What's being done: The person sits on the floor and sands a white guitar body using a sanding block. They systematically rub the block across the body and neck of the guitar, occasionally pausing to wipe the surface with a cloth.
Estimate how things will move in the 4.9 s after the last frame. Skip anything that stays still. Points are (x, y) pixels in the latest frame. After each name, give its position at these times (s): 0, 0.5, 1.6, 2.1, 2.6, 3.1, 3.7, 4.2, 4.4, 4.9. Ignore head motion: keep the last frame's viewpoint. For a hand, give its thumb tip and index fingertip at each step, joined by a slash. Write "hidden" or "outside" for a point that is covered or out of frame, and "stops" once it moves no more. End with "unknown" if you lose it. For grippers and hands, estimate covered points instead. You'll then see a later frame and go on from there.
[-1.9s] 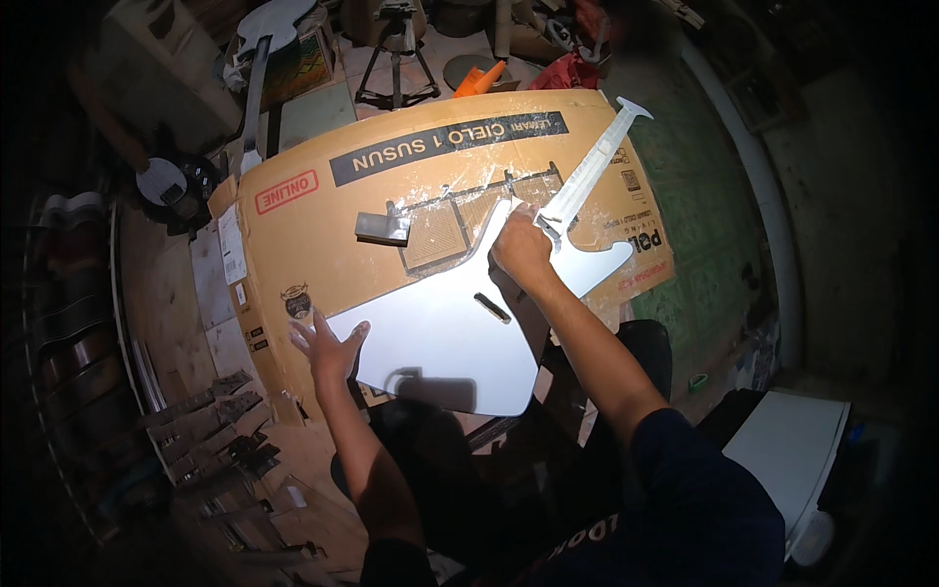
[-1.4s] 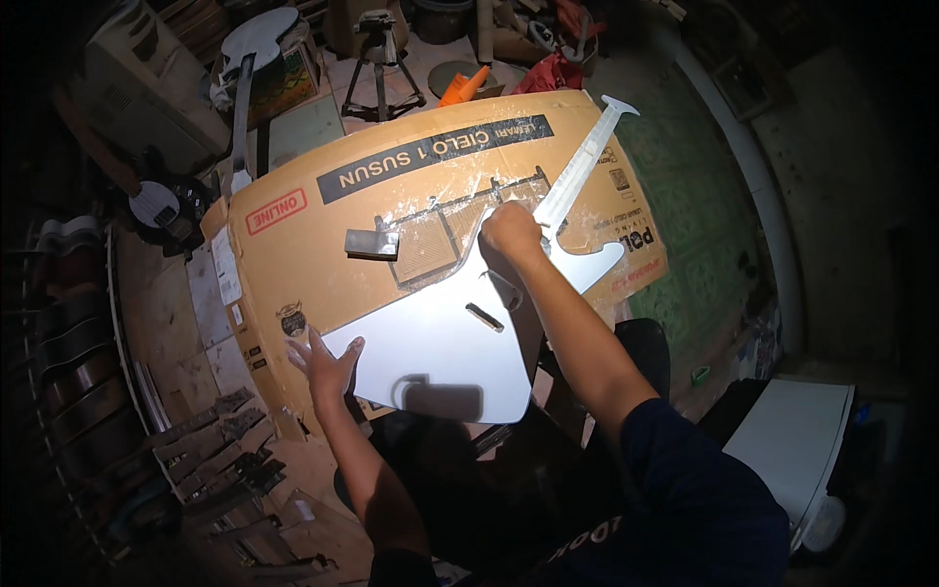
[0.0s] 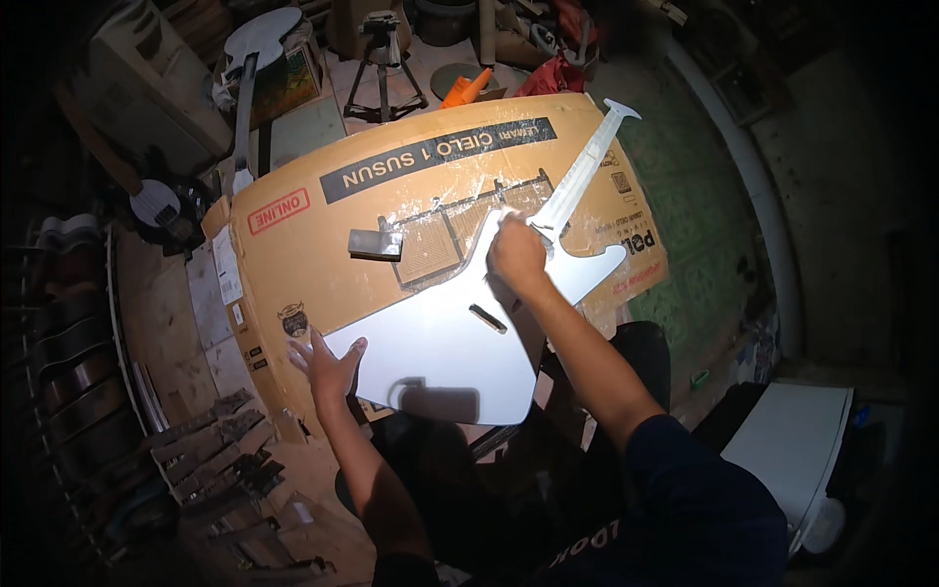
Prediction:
small folded piece of sandpaper: (509, 216) (499, 214) (490, 217) (462, 262) (396, 296) (340, 321) (313, 347) (319, 348) (316, 332) (380, 307)
left hand: (366, 344)/(307, 330) (365, 344)/(307, 329) (366, 344)/(308, 329) (367, 343)/(309, 327) (298, 340)/(290, 338) (255, 363)/(283, 351) (243, 382)/(273, 361) (241, 382)/(268, 360) (244, 369)/(274, 353) (309, 321)/(290, 334)
right hand: (505, 236)/(510, 228) (499, 229)/(504, 231) (497, 252)/(485, 221) (474, 294)/(463, 257) (403, 327)/(392, 295) (349, 353)/(335, 323) (340, 370)/(312, 356) (337, 373)/(313, 352) (336, 359)/(317, 333) (404, 332)/(383, 301)

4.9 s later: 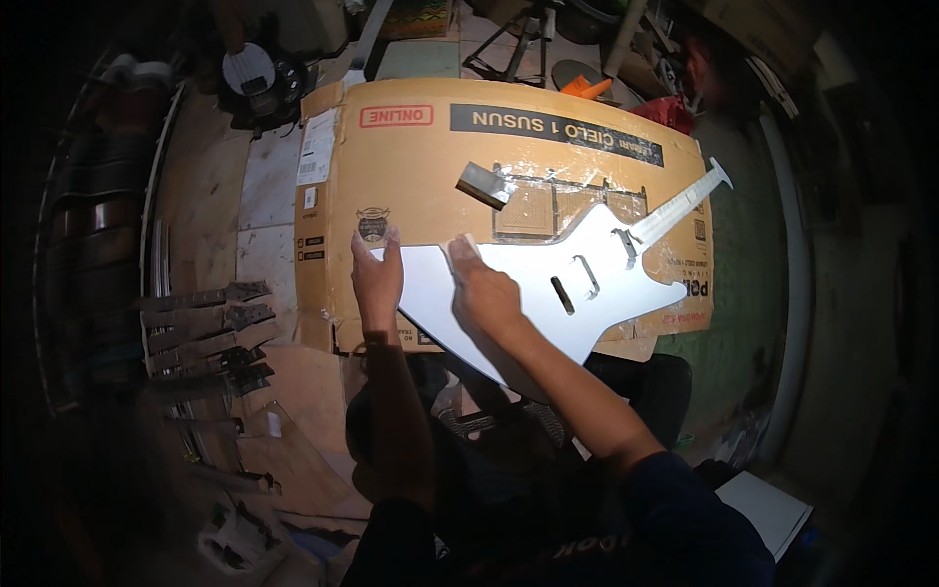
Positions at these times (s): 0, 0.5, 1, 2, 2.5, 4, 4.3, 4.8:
small folded piece of sandpaper: (464, 245) (554, 242) (594, 208) (595, 213) (528, 265) (635, 324) (634, 327) (635, 339)
left hand: (390, 230)/(356, 237) (422, 254)/(374, 242) (423, 255)/(374, 240) (418, 254)/(369, 241) (423, 248)/(374, 239) (387, 255)/(348, 237) (398, 269)/(355, 262) (579, 383)/(564, 344)
right hand: (477, 278)/(468, 241) (568, 266)/(558, 232) (588, 235)/(588, 207) (579, 240)/(593, 219) (547, 295)/(530, 263) (635, 345)/(635, 320) (635, 343)/(635, 319) (630, 359)/(634, 328)

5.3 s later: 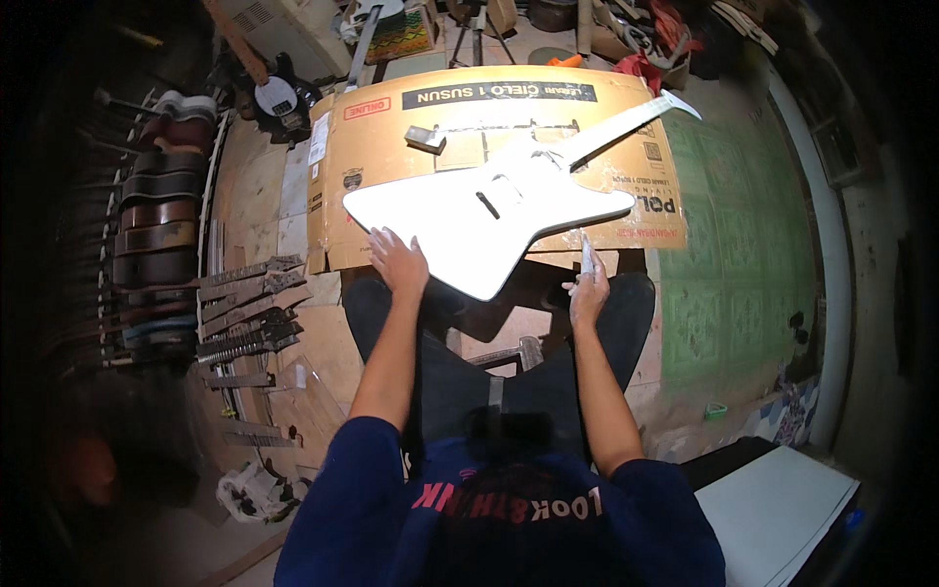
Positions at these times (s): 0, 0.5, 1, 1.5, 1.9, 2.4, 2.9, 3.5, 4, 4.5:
small folded piece of sandpaper: (587, 255) (585, 256) (636, 252) (638, 258) (634, 251) (624, 248) (632, 255) (626, 254) (619, 252) (627, 247)
left hand: (418, 239)/(386, 229) (533, 272)/(518, 241) (568, 252)/(570, 220) (612, 232)/(605, 195) (506, 220)/(488, 186) (386, 221)/(351, 215) (374, 200)/(339, 207) (548, 183)/(501, 156) (553, 191)/(523, 151) (412, 199)/(377, 185)
right hand: (583, 275)/(587, 248) (580, 271)/(585, 248) (624, 268)/(641, 243) (627, 270)/(641, 249) (626, 265)/(640, 242) (616, 263)/(625, 237) (625, 270)/(631, 245) (618, 268)/(625, 244) (616, 266)/(622, 242) (622, 259)/(627, 235)

